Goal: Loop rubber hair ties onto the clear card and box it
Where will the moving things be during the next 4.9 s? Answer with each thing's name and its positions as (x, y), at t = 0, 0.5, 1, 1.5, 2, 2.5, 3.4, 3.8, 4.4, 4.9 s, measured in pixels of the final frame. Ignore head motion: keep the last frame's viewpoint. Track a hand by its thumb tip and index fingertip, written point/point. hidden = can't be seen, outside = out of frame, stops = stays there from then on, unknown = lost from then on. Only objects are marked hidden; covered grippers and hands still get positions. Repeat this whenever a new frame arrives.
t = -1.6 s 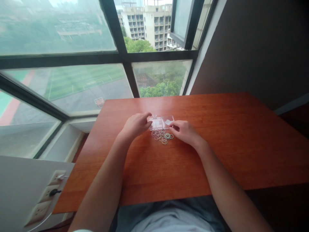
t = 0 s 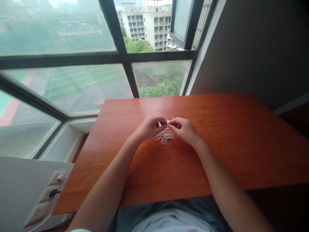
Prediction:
pale pink hair tie: (168, 124) (151, 118) hidden hidden hidden hidden hidden hidden hidden hidden
pale rubber hair tie: hidden hidden hidden (168, 134) (171, 122) (170, 123) (151, 119) hidden hidden hidden
left hand: (166, 127)/(167, 128) (149, 115)/(150, 116) (148, 115)/(149, 114) (149, 116)/(150, 115) (153, 118)/(154, 117) (169, 126)/(169, 128) (148, 114)/(148, 115) stops
right hand: (169, 126)/(168, 126) (170, 126)/(169, 127) (170, 130)/(169, 131) (171, 135)/(170, 136) (173, 124)/(172, 123) (172, 125)/(171, 124) (173, 124)/(171, 124) (172, 126)/(171, 125) (170, 134)/(169, 134) (171, 136)/(170, 137)

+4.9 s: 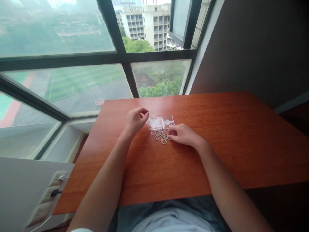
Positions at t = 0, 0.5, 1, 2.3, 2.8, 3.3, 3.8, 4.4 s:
light green hair tie: (168, 135) (169, 122) (167, 121) (158, 118) (152, 120) stops
left hand: (148, 114)/(148, 115) (148, 114)/(148, 115) (163, 121)/(164, 121) (156, 118)/(157, 119) (147, 114)/(147, 115) stops
right hand: (170, 136)/(170, 137) (172, 124)/(172, 125) (170, 125)/(170, 125) (172, 123)/(173, 124) (172, 124)/(172, 124) (172, 124)/(172, 125) (171, 134)/(169, 135) (167, 136)/(167, 136)

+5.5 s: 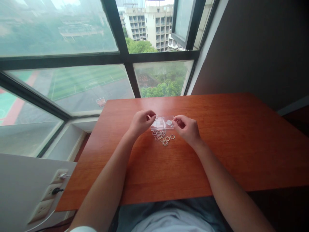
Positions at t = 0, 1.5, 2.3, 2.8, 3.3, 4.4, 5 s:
whitish green hair tie: (172, 137) (172, 137) (171, 137) (171, 136) (172, 124) (171, 123) (152, 116)
left hand: (154, 117)/(155, 118) (151, 115)/(151, 116) (151, 116)/(152, 116) (151, 116)/(152, 116) (153, 117)/(154, 117) (171, 125)/(171, 126) (149, 113)/(149, 113)
right hand: (173, 123)/(173, 124) (173, 123)/(173, 124) (174, 136)/(171, 137) (173, 135)/(173, 136) (175, 125)/(173, 124) (173, 125)/(172, 124) (171, 131)/(170, 132)

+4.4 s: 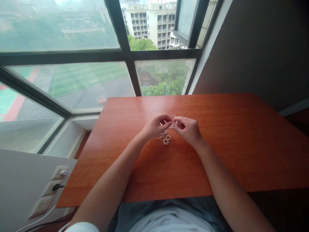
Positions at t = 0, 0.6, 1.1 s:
whitish green hair tie: (172, 122) (153, 115) (155, 118)
left hand: (172, 124)/(172, 125) (151, 112)/(150, 112) (151, 112)/(152, 112)
right hand: (174, 124)/(173, 123) (172, 130)/(171, 131) (172, 130)/(171, 131)

